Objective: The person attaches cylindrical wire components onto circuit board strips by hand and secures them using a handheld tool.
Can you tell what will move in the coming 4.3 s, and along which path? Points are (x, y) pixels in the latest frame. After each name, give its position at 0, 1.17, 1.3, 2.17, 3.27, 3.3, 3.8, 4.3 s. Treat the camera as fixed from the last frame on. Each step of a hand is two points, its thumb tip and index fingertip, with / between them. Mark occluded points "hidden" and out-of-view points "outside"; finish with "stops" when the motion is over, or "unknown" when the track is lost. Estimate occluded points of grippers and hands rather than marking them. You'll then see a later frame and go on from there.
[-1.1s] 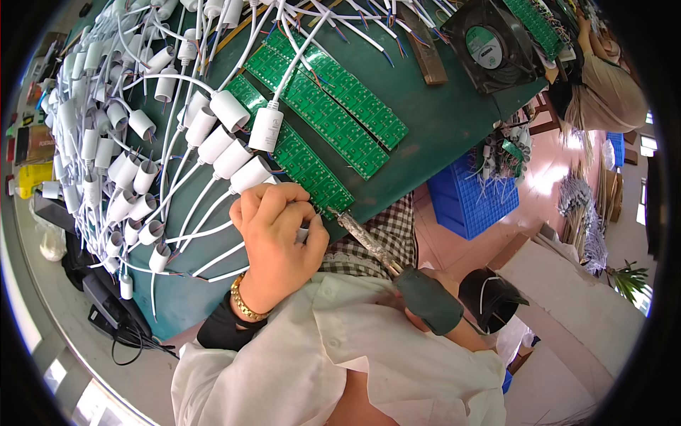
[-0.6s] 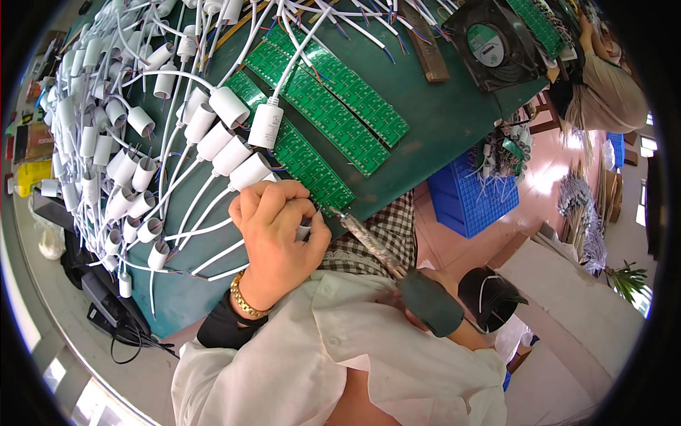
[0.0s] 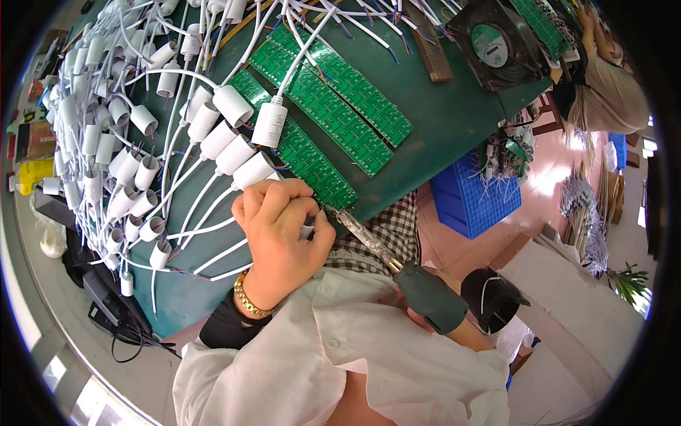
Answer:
dark green soldering gun: (426, 293) (433, 289) (434, 290) (494, 178) (483, 162) (483, 163) (478, 159) (474, 153)
right hand: (397, 307)/(398, 287) (403, 298)/(411, 291) (405, 297)/(410, 291) (486, 198)/(466, 160) (456, 180)/(451, 140) (456, 180)/(451, 140) (447, 183)/(440, 140) (442, 179)/(439, 139)

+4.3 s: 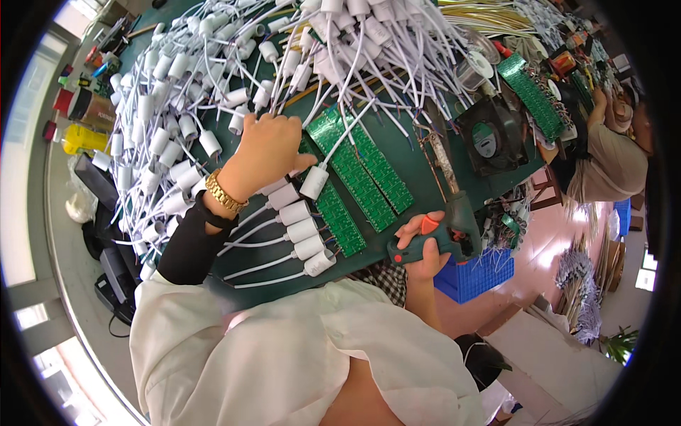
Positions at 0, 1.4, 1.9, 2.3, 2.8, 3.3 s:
green circuit board strip with white sockets attached: (321, 198) outside outside stops
green circuit board strip: (353, 176) (353, 176) (349, 178) (319, 211) (313, 213) (313, 213)
green circuit board strip: (373, 160) (373, 160) (373, 166) (339, 203) stops
white cylindrical socket with wire: (263, 94) (263, 94) (263, 94) (263, 94) (188, 83) (90, 84)
left hand: (302, 163)/(290, 135) outside (373, 192)/(390, 151) (337, 242)/(365, 198) (277, 95)/(271, 88) (88, 67)/(100, 50)
right hand: (430, 241)/(434, 211) (435, 236)/(440, 212) (438, 237)/(441, 210) (443, 237)/(445, 209) (442, 236)/(443, 210) (437, 239)/(442, 211)

